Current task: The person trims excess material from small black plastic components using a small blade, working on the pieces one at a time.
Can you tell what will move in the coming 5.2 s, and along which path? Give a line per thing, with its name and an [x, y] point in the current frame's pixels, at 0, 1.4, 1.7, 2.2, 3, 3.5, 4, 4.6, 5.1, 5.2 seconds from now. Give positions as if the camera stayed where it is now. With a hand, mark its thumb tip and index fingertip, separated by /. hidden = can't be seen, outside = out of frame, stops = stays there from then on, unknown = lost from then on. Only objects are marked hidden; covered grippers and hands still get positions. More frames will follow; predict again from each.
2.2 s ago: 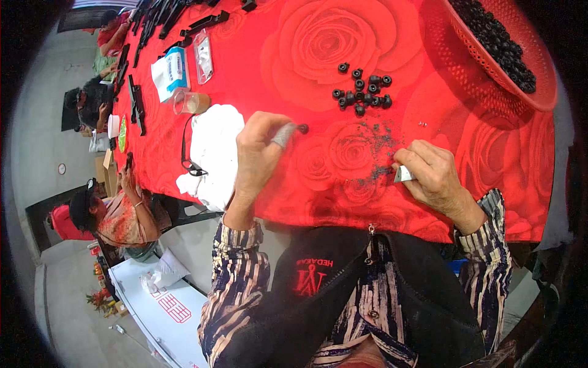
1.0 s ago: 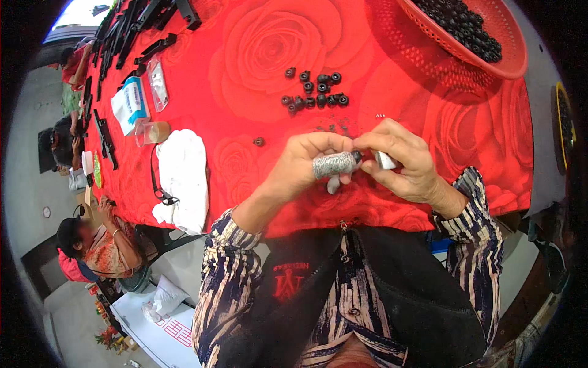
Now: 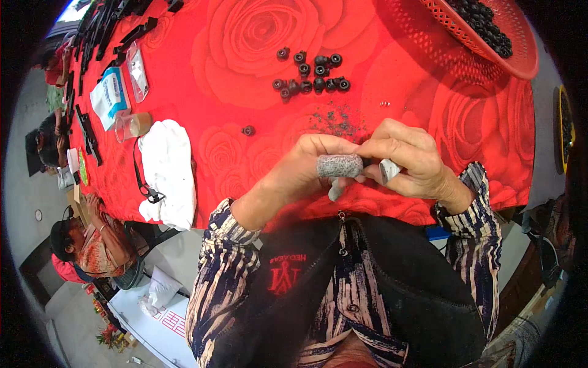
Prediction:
small metal blade: [389, 170] [371, 140] [371, 140] [369, 141] [369, 144] [358, 173] [378, 165] [379, 144] [371, 138] [371, 139]
small black plastic knob: [366, 162] [360, 149] [359, 149] [358, 150] [359, 153] [337, 120] [365, 159] [351, 142] [358, 146] [359, 146]
left hand: [350, 155]/[363, 156] [352, 157]/[362, 144] [354, 156]/[364, 141] [353, 158]/[363, 143] [351, 161]/[362, 146] [326, 124]/[338, 114] [354, 156]/[366, 149] [342, 149]/[352, 134] [351, 154]/[358, 138] [351, 154]/[358, 138]
right hand: [370, 171]/[360, 152] [377, 149]/[370, 130] [377, 149]/[370, 131] [376, 150]/[368, 134] [375, 151]/[366, 138] [370, 172]/[357, 160] [372, 167]/[364, 142] [375, 157]/[370, 131] [374, 148]/[370, 128] [374, 148]/[370, 128]

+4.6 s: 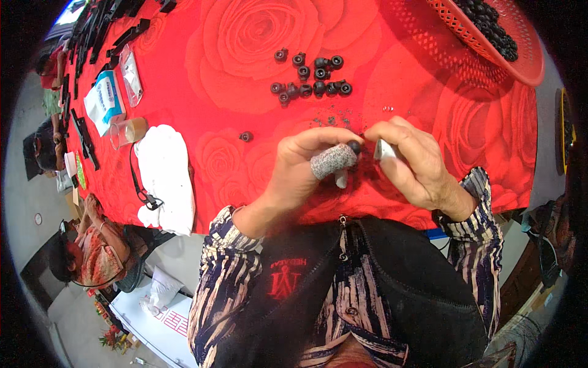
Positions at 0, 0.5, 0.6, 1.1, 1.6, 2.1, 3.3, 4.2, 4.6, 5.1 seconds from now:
small metal blade: [383, 150] [374, 142] [374, 143] [372, 152] [375, 139] [375, 144] [378, 173] [376, 146] [373, 154] [376, 158]
small black plastic knob: [354, 147] [361, 151] [362, 152] [357, 147] [362, 148] [363, 153] [368, 158] [361, 161] [363, 167] [363, 173]
left hand: [344, 154]/[354, 138] [353, 160]/[361, 143] [353, 160]/[361, 142] [348, 153]/[358, 140] [352, 157]/[362, 139] [352, 161]/[362, 145] [355, 156]/[369, 152] [344, 156]/[361, 154] [346, 162]/[362, 159] [346, 165]/[361, 161]
right hand: [378, 163]/[374, 136] [377, 153]/[373, 133] [377, 153]/[373, 133] [374, 160]/[371, 141] [378, 150]/[375, 129] [377, 154]/[374, 133] [376, 166]/[368, 142] [381, 153]/[373, 135] [379, 158]/[368, 146] [381, 160]/[370, 152]

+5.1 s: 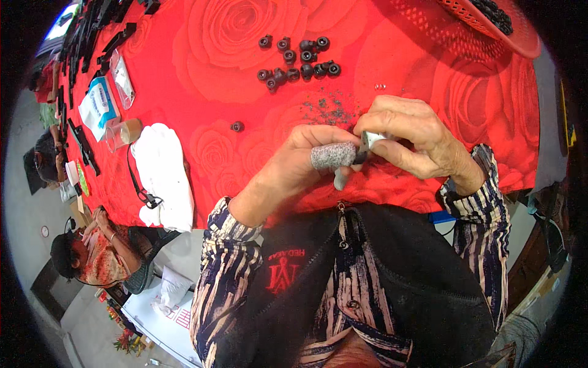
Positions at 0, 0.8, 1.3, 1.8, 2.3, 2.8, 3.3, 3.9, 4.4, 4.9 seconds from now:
small metal blade: [372, 140] [368, 119] [365, 125] [365, 123] [366, 118] [364, 123] [366, 120] [376, 147] [367, 132] [364, 128]
small black plastic knob: [359, 156] [355, 131] [351, 128] [351, 129] [353, 128] [352, 127] [353, 130] [363, 132] [310, 126] [263, 123]
left hand: [340, 149]/[357, 144] [348, 143]/[352, 123] [347, 141]/[349, 122] [348, 141]/[348, 120] [349, 143]/[349, 121] [348, 141]/[348, 121] [349, 142]/[348, 122] [353, 131]/[359, 119] [238, 126]/[225, 113] [277, 90]/[266, 80]
right hand: [378, 141]/[365, 134] [373, 131]/[367, 111] [371, 131]/[362, 112] [370, 133]/[363, 115] [371, 129]/[367, 110] [370, 133]/[366, 117] [370, 131]/[367, 113] [376, 143]/[362, 115] [372, 138]/[363, 113] [369, 133]/[361, 111]

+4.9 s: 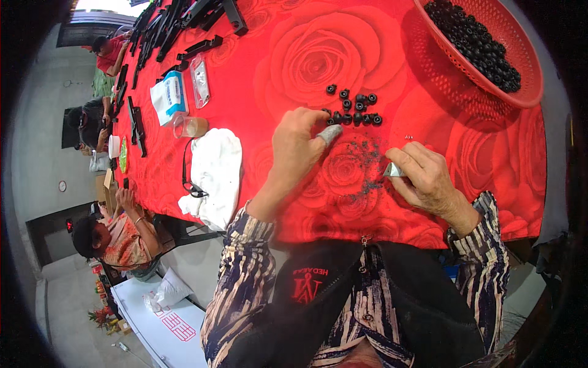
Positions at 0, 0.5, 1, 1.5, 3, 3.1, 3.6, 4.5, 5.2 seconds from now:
small metal blade: [392, 170] [410, 170] [407, 178] [404, 200] [398, 170] [397, 168] [401, 165] [399, 170] [398, 171]
small black plastic knob: [318, 151] [289, 145] stops
small black plastic knob: [330, 121] [379, 161] [392, 171] [387, 193] [384, 172] stops
left hand: [331, 130]/[325, 120] [366, 154]/[381, 155] [381, 174]/[391, 171] [378, 195]/[387, 193] [383, 185]/[389, 171] [383, 184]/[390, 170] [387, 186]/[391, 168] [386, 188]/[391, 170] [382, 186]/[390, 173]
right hand: [395, 175]/[392, 156] [396, 179]/[392, 157] [397, 182]/[390, 164] [390, 203]/[388, 185] [399, 179]/[396, 162] [399, 177]/[397, 161] [402, 173]/[400, 158] [402, 177]/[397, 161] [402, 177]/[396, 163]

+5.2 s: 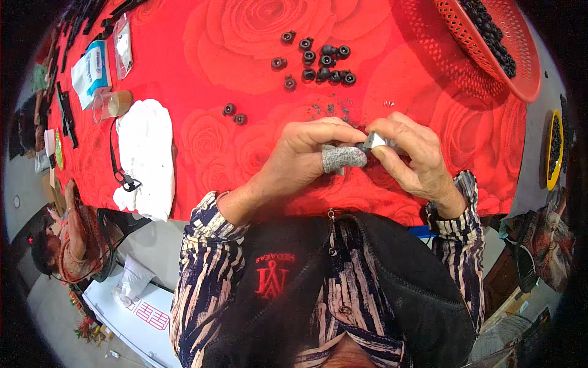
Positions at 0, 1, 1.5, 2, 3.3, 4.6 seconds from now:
small metal blade: [374, 141] [373, 142] [375, 142] [374, 140] [383, 126] [376, 130]
small black plastic knob: [361, 146] [361, 147] [363, 147] [361, 141] [361, 133] hidden
left hand: [354, 159]/[365, 143] [356, 156]/[365, 143] [357, 160]/[367, 144] [357, 153]/[364, 138] [356, 146]/[362, 129] unknown

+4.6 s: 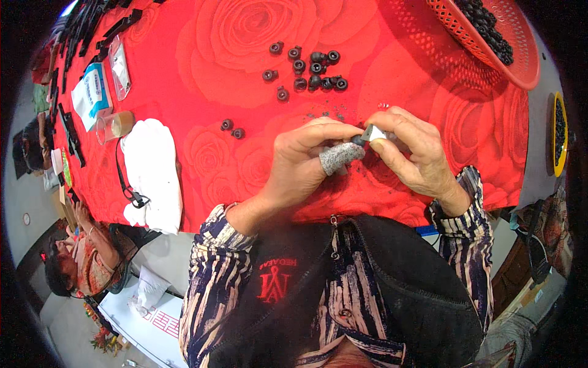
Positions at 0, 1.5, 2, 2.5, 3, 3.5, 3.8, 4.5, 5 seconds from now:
small metal blade: [373, 133] [380, 155] [382, 164] [369, 158] [373, 158] [377, 153] [371, 153] [368, 154] [368, 147]
small black plastic knob: hidden [365, 150] [368, 156] [241, 116] [244, 119] [249, 122] stops
right hand: [375, 145]/[372, 127] [370, 161]/[366, 136] [374, 166]/[369, 148] [368, 161]/[364, 147] [372, 160]/[369, 145] [377, 157]/[371, 141] [372, 158]/[366, 143] [369, 154]/[363, 143] [368, 150]/[363, 135]

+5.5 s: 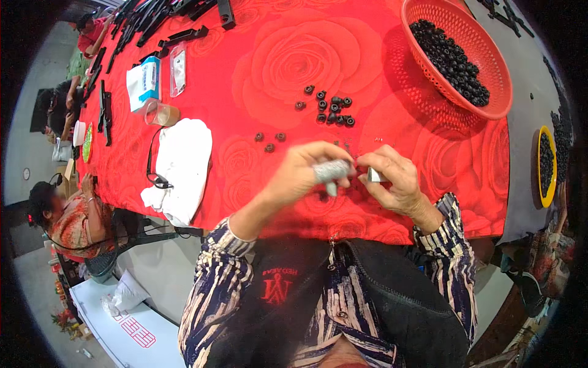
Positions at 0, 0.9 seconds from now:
small metal blade: [374, 175] [371, 194]
small black plastic knob: [351, 170] [362, 181]
left hand: [342, 165]/[349, 162] [353, 179]/[361, 179]

